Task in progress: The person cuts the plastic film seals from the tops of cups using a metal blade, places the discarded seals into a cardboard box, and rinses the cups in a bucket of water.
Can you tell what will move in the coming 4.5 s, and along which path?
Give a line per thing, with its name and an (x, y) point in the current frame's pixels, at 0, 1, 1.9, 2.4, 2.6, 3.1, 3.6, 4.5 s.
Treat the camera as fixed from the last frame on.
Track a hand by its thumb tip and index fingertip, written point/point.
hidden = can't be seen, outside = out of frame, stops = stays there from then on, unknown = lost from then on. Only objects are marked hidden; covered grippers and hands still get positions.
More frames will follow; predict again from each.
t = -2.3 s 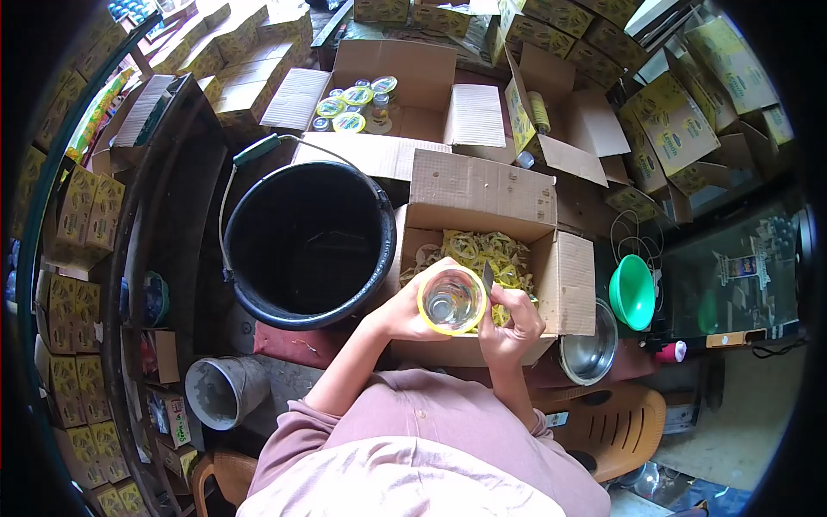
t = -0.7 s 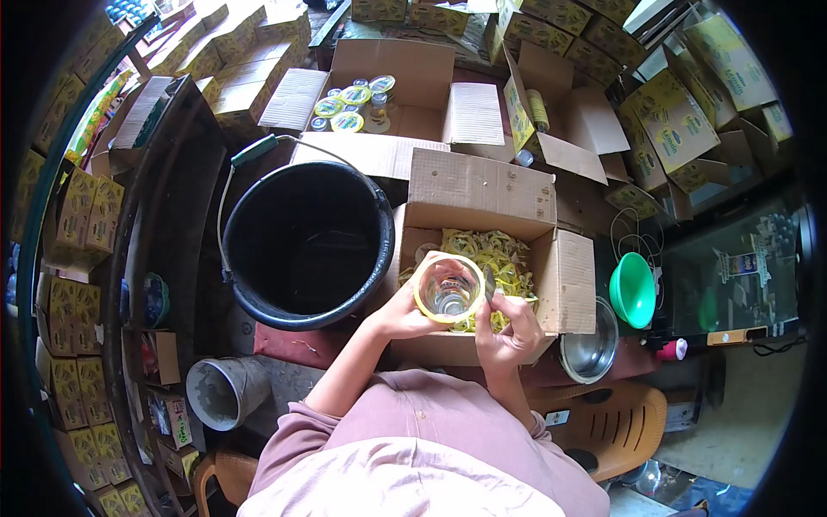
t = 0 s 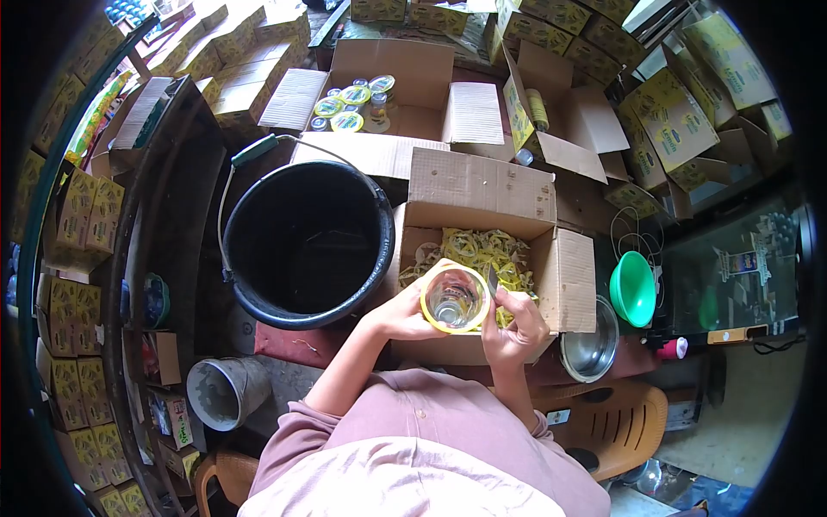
metal blade: (492, 280) (482, 292) (493, 287) (482, 290) (487, 287) (487, 297) (486, 292) (480, 298)
left hand: (456, 338)/(470, 278) (451, 342)/(461, 282) (439, 338)/(460, 283) (460, 332)/(460, 270) (458, 342)/(467, 282) (453, 337)/(465, 279) (450, 347)/(467, 292) (442, 341)/(461, 287)
right hand: (487, 299)/(493, 288) (477, 311)/(484, 305) (487, 308)/(494, 302) (479, 310)/(484, 304) (482, 307)/(488, 300) (481, 313)/(490, 307) (482, 310)/(489, 301) (475, 314)/(482, 309)

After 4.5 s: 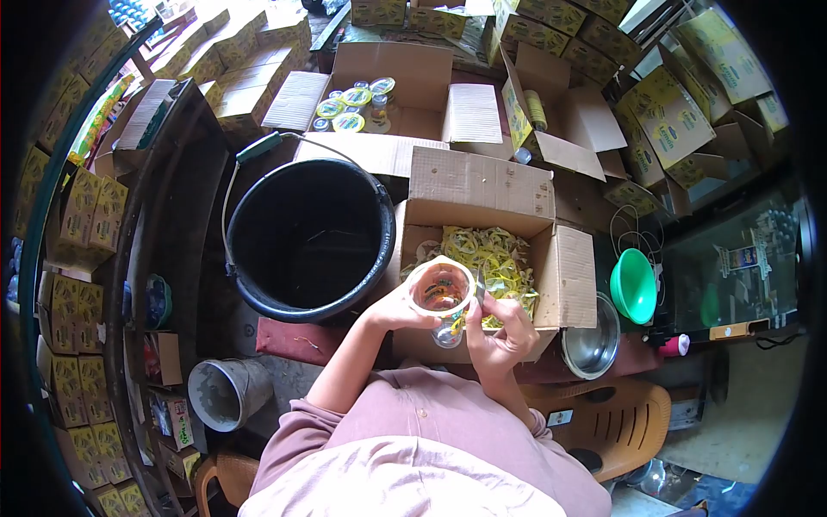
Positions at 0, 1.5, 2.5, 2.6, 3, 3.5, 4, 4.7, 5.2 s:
metal blade: (479, 286) (480, 278) (510, 292) (520, 292) (526, 306) (522, 296) (535, 310) (547, 291) (554, 269)
clear plastic cup with yellow rim: (443, 299) (443, 303) (415, 295) (416, 297) (345, 260) (310, 248) (307, 248) (542, 139) (529, 156)
left hand: (443, 329)/(461, 277) (444, 335)/(464, 286) (398, 295)/(422, 247) (399, 296)/(421, 249) (314, 250)/(334, 222) (287, 248)/(307, 231) (279, 248)/(304, 229) (523, 153)/(506, 129) (526, 168)/(522, 150)
right hand: (475, 302)/(482, 296) (474, 300)/(482, 293) (510, 300)/(519, 276) (519, 300)/(525, 278) (526, 316)/(537, 299) (519, 308)/(531, 293) (536, 322)/(544, 305) (551, 304)/(554, 287) (558, 281)/(560, 265)

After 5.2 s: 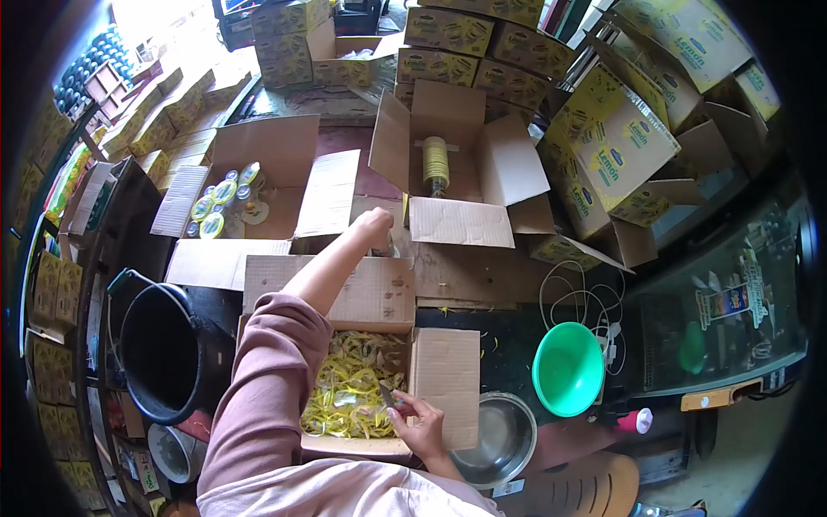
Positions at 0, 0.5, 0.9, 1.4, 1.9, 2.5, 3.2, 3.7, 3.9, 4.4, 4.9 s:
metal blade: (386, 397) (388, 382) (383, 377) (379, 386) (372, 382) (371, 369) (383, 416) (288, 412) (196, 386) (125, 367) (127, 358)
plastic cup with yellow film seal: (251, 176) (251, 176) (251, 176) (251, 176) (251, 176) (249, 178) (163, 196) (129, 335) (142, 336) (142, 360) hidden
left hand: (386, 254)/(387, 229) (390, 260)/(390, 246) (390, 265)/(389, 248) (372, 240)/(382, 214) (247, 203)/(234, 187) (257, 206)/(249, 183) (140, 221)/(161, 209) (136, 349)/(131, 327) (148, 353)/(141, 330) (150, 365)/(134, 346) unknown
right hand: (392, 410)/(396, 391) (391, 394)/(396, 377) (386, 391)/(391, 374) (382, 403)/(387, 386) (373, 395)/(379, 380) (373, 381)/(378, 365) (380, 419)/(392, 403) (281, 424)/(298, 400) (199, 402)/(200, 380) (138, 379)/(123, 365) (140, 373)/(129, 359)

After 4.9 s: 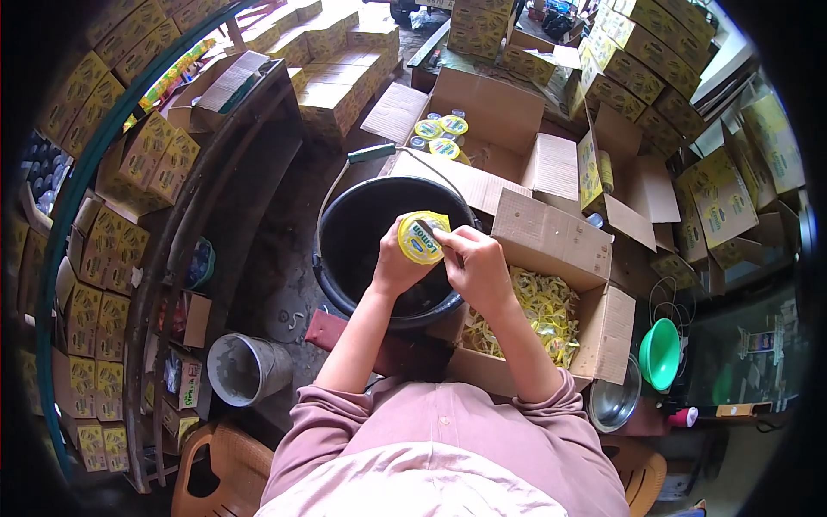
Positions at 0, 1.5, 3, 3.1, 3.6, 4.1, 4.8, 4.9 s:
metal blade: (429, 231) (458, 248) (435, 248) (433, 247) (444, 248) (518, 302) (522, 350) (524, 351)
plastic cup with yellow film seal: hidden (421, 235) (433, 250) (434, 249) (432, 249) (424, 255) (365, 259) (356, 247)
right hand: (447, 252)/(436, 232) (491, 267)/(473, 253) (461, 255)/(440, 250) (467, 254)/(446, 250) (473, 249)/(454, 249) (530, 312)/(525, 297) (522, 365)/(529, 352) (523, 366)/(531, 351)

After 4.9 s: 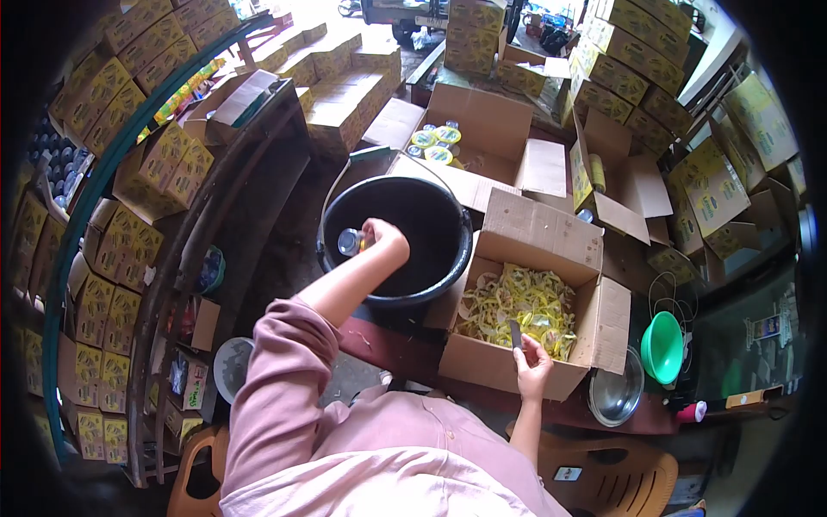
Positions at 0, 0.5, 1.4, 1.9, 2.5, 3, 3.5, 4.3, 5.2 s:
metal blade: (516, 335) (519, 338) (525, 340) (528, 338) (527, 337) (526, 327) (525, 306) (516, 260) (454, 230)
plastic cup with yellow film seal: (357, 240) (364, 216) (387, 257) (378, 280) (381, 279) (387, 256) (379, 233) (432, 223) (435, 237)
left hand: (375, 265)/(374, 251) (373, 240)/(366, 218) (382, 273)/(387, 238) (373, 295)/(365, 286) (377, 297)/(369, 282) (387, 275)/(380, 244) (389, 247)/(382, 222) (428, 239)/(426, 216) (439, 262)/(429, 219)
right hand: (515, 349)/(523, 334) (517, 353)/(526, 338) (521, 353)/(530, 339) (525, 352)/(534, 337) (525, 350)/(535, 335) (523, 341)/(534, 324) (521, 319)/(534, 300) (518, 277)/(525, 260) (484, 247)/(476, 228)

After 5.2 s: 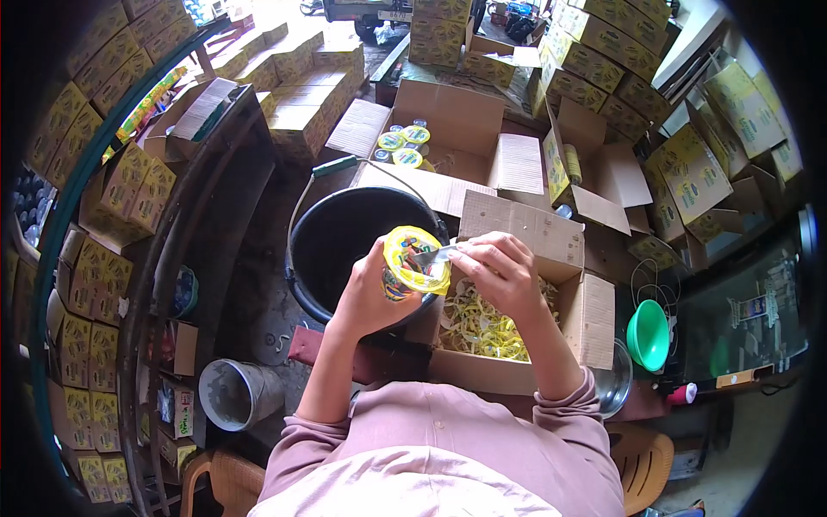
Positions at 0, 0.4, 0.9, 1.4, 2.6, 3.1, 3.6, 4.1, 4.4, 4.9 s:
metal blade: (433, 257) (427, 258) (429, 264) (438, 255) (443, 260) (440, 257) (437, 255) (441, 250) (446, 254) (452, 254)
plastic cup with yellow film seal: (412, 264) (408, 264) (413, 274) (421, 266) (424, 264) (424, 261) (424, 262) (420, 258) (423, 263) (428, 277)
left hand: (418, 291)/(404, 244) (417, 294)/(412, 246) (420, 315)/(430, 267) (425, 298)/(432, 247) (430, 289)/(425, 239) (430, 288)/(425, 236) (428, 293)/(433, 250) (426, 293)/(432, 242) (425, 301)/(435, 253) (428, 321)/(444, 290)
right hand: (467, 273)/(457, 255) (465, 260)/(452, 235) (459, 258)/(447, 235) (479, 255)/(465, 226) (483, 262)/(472, 218) (481, 262)/(469, 221) (470, 258)/(461, 219) (473, 250)/(470, 207) (480, 253)/(474, 212) (470, 256)/(461, 215)

